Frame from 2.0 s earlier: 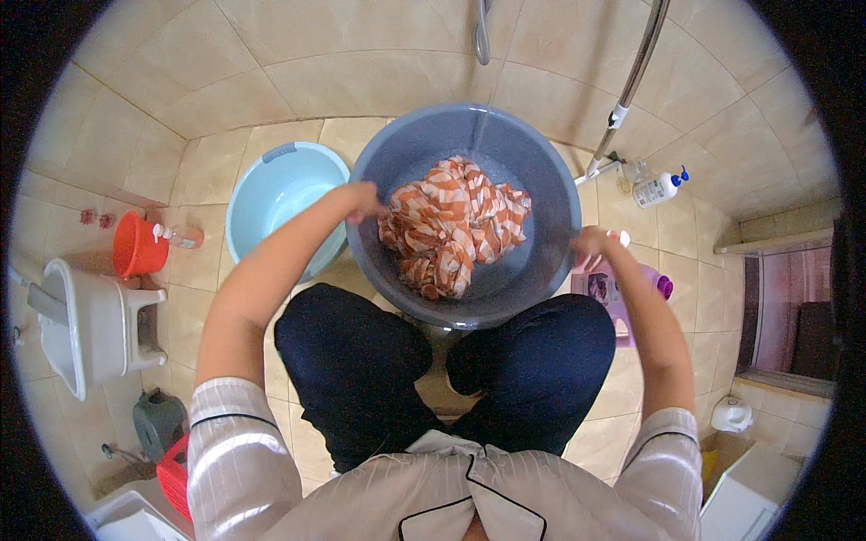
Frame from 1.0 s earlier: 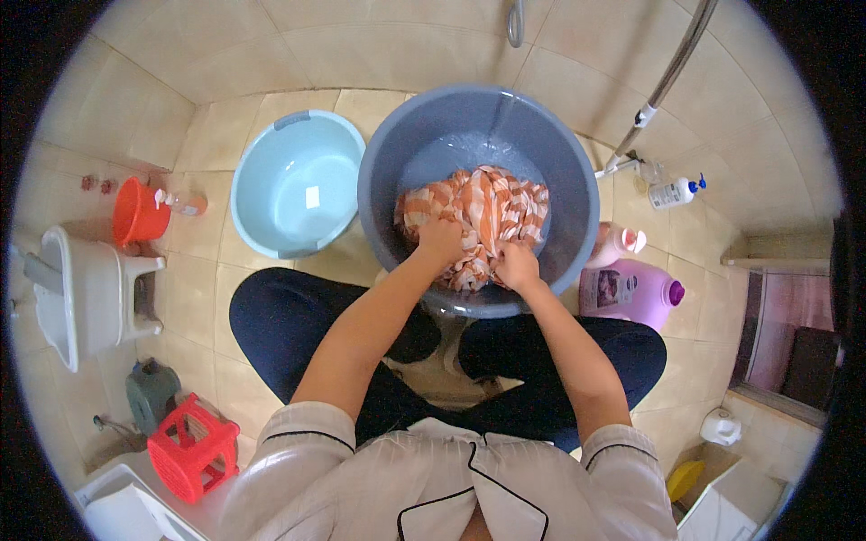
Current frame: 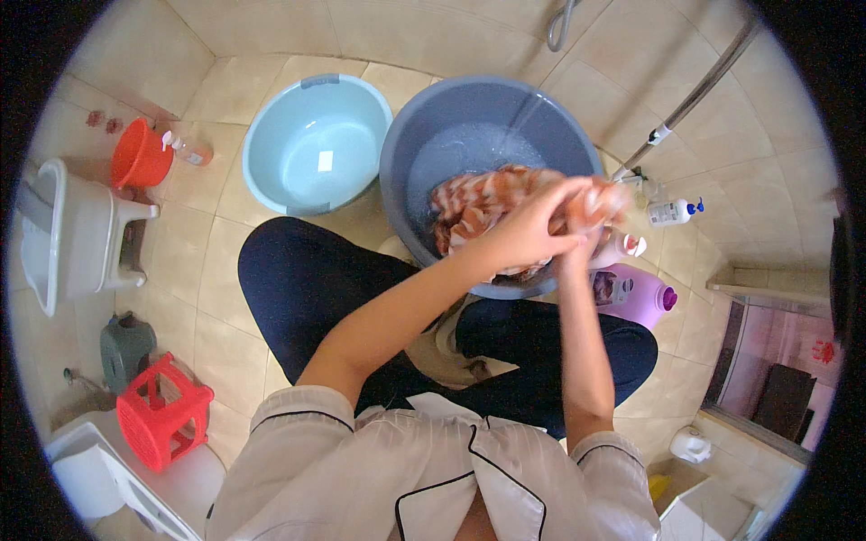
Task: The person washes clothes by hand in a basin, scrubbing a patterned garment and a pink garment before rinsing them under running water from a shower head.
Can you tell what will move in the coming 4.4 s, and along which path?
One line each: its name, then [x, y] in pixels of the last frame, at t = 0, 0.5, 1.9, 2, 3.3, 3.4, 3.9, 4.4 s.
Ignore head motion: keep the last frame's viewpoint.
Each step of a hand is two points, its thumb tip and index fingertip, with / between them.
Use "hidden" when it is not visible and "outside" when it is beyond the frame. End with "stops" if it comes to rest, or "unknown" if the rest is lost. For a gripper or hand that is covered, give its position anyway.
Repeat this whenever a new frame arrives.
orange and white striped garment: [507, 206] [497, 198] [492, 156] stops
pink floral garment: hidden hidden [475, 210] [476, 211] [490, 244] [490, 244] [484, 234] [492, 228]
left hand: [560, 239]/[563, 196] [462, 253]/[454, 240] [457, 219]/[444, 210] [460, 220]/[446, 212] [466, 229]/[455, 221] [466, 242]/[456, 234] [453, 231]/[445, 227] [450, 217]/[448, 213]
right hand: [550, 209]/[564, 201] [523, 192]/[529, 187] [480, 213]/[476, 213] [480, 223]/[477, 223] [486, 255]/[487, 254] [485, 253]/[486, 253] [465, 246]/[469, 247] [502, 242]/[505, 243]

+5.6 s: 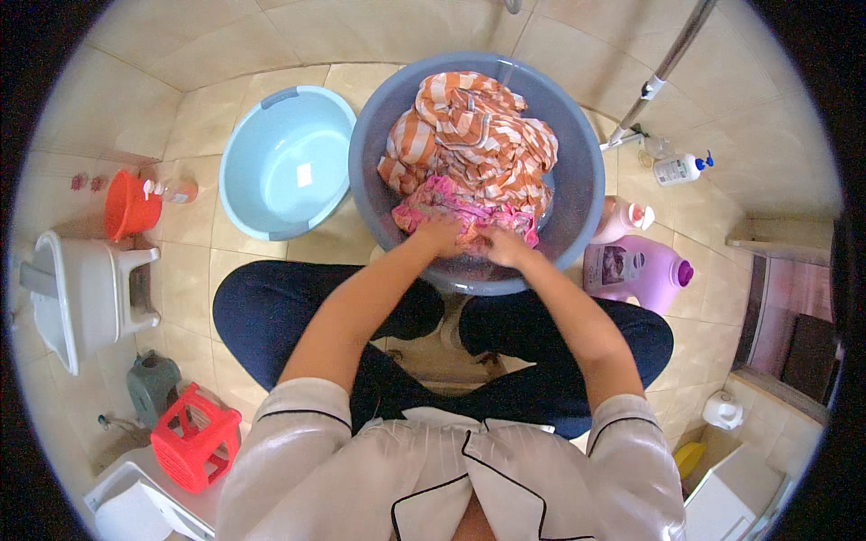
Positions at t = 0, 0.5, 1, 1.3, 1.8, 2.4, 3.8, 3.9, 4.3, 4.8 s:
pink floral garment: [464, 216] [462, 208] [469, 211] [471, 193] [506, 193] [524, 167] [473, 202] [483, 209] [528, 189] [557, 173]
left hand: [441, 242]/[424, 241] [440, 224]/[427, 223] [414, 227]/[404, 223] [409, 184]/[402, 178] [396, 118]/[389, 92] [436, 139]/[435, 143] [422, 213]/[420, 217] [420, 216]/[418, 219] [422, 135]/[424, 124] [433, 57]/[418, 34]
right hand: [470, 246]/[471, 248] [461, 221]/[462, 224] [509, 223]/[505, 226] [529, 203]/[521, 208] [619, 161]/[600, 159] [618, 126]/[602, 128] [499, 227]/[498, 231] [513, 225]/[512, 228] [609, 168]/[599, 161] [685, 138]/[671, 119]

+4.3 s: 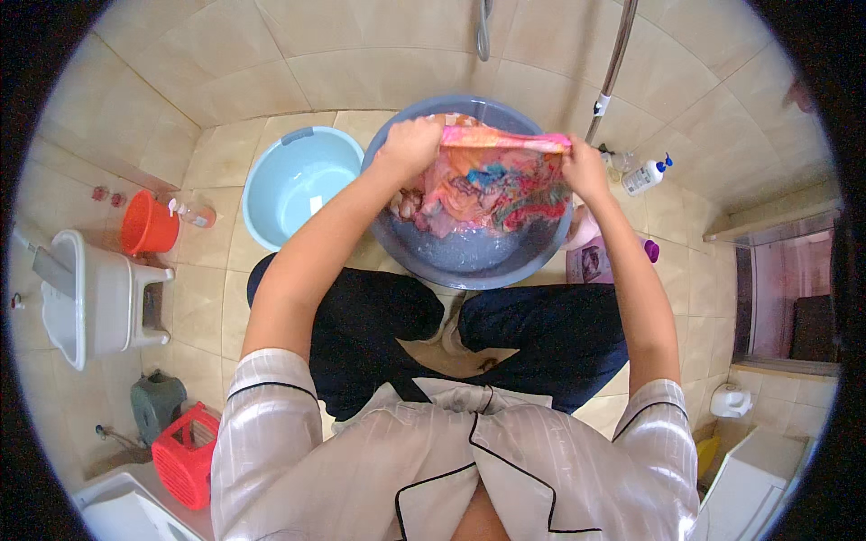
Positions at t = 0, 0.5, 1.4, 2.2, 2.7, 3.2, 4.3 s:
pink floral garment: [490, 179] [494, 151] [453, 223] [461, 215] [477, 179] [493, 137] [451, 217]
left hand: [416, 149]/[416, 143] [418, 93]/[410, 82] [429, 245]/[429, 244] [417, 228]/[417, 228] [409, 137]/[408, 133] [441, 92]/[442, 69] [439, 238]/[433, 224]
right hand: [544, 155]/[539, 154] [580, 115]/[572, 108] [458, 240]/[459, 242] [481, 231]/[478, 231] [529, 166]/[524, 160] [564, 103]/[557, 95] [454, 232]/[454, 234]

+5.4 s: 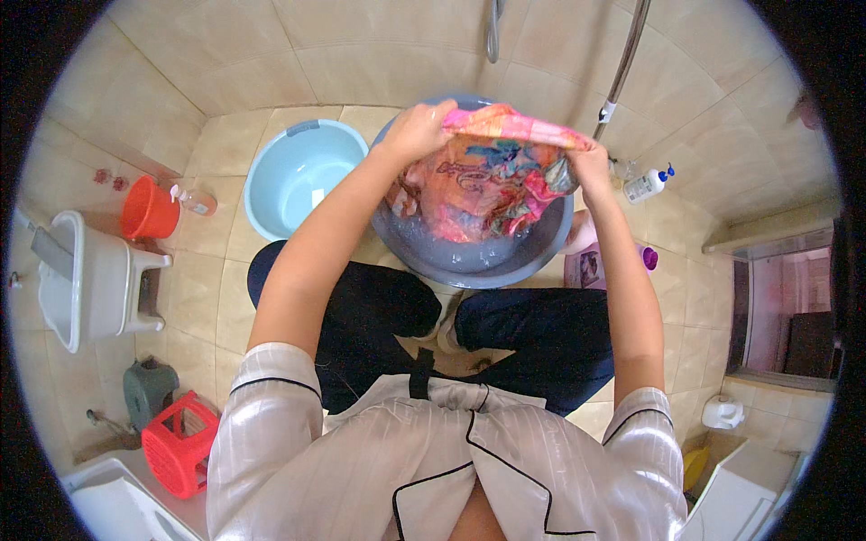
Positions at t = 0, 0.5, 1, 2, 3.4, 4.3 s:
pink floral garment: [490, 169] [501, 147] [454, 215] [455, 210] [463, 203] [448, 206]
left hand: [437, 146]/[435, 128] [460, 103]/[454, 84] [429, 238]/[424, 227] [435, 238]/[433, 224] [432, 217]/[422, 201] [435, 216]/[430, 194]
right hand: [543, 152]/[537, 146] [573, 117]/[568, 108] [465, 233]/[464, 232] [462, 231]/[462, 228] [476, 214]/[477, 206] [451, 227]/[450, 223]

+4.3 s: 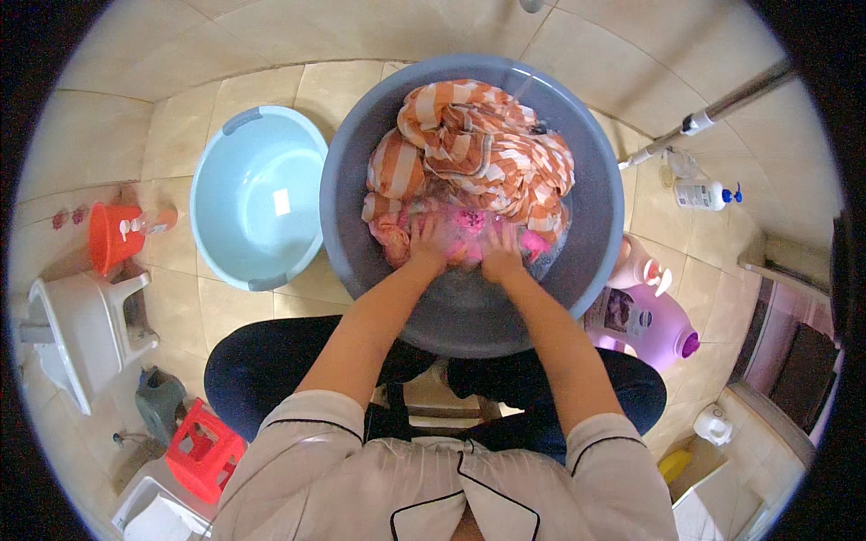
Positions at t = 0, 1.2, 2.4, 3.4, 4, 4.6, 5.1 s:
pink floral garment: [464, 234] outside [469, 234] [505, 328] [533, 378] [469, 260] [468, 240]
left hand: [445, 246]/[439, 213] outside [432, 258]/[430, 249] [420, 304]/[424, 286] [463, 375]/[474, 329] [441, 295]/[440, 279] [445, 269]/[441, 256]
right hand: [466, 268]/[466, 258] [713, 538]/[757, 519] [469, 275]/[468, 268] [531, 352]/[536, 324] [581, 382]/[593, 347] [460, 303]/[462, 291] [467, 270]/[470, 263]

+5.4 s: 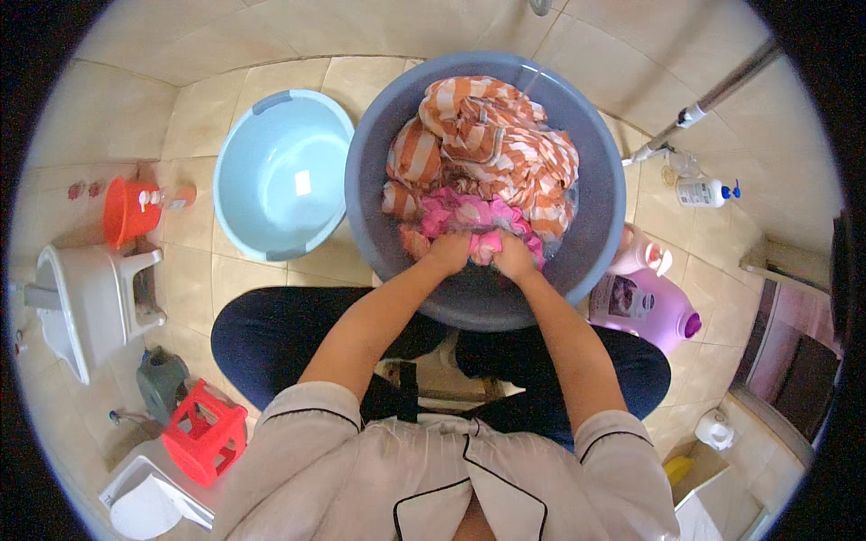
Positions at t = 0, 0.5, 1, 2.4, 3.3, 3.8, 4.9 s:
pink floral garment: [476, 230] [509, 289] [522, 282] [476, 235] [555, 354] [477, 256] [479, 237]
left hand: [456, 271]/[452, 256] [484, 282]/[480, 247] [480, 294]/[480, 248] [455, 282]/[455, 264] [523, 363]/[521, 305] [448, 288]/[443, 271] [450, 219]/[446, 214]
right hand: [471, 258]/[474, 248] [527, 282]/[535, 255] [544, 263]/[544, 238] [479, 269]/[477, 258] [611, 351]/[618, 311] unknown

